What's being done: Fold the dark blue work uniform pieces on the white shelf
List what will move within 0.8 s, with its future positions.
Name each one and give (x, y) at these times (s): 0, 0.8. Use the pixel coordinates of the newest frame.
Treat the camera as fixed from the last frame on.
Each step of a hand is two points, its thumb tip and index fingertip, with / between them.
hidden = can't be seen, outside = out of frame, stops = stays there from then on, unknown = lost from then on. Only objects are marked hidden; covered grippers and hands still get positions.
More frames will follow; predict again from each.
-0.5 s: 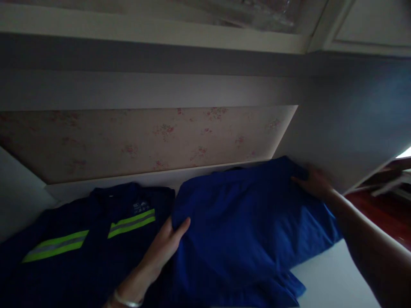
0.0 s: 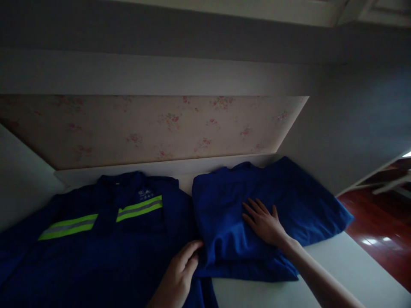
left hand: (194, 254)/(204, 246) (194, 279)/(196, 283)
right hand: (243, 216)/(242, 205) (210, 245)/(207, 223)

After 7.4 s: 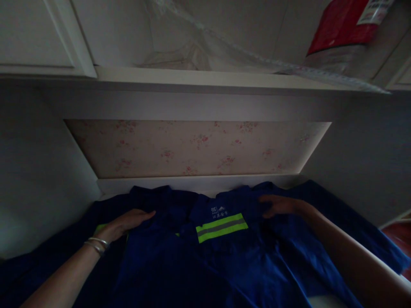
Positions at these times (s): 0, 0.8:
left hand: (156, 214)/(152, 216) (157, 211)/(154, 204)
right hand: (260, 204)/(255, 199) (258, 215)/(256, 202)

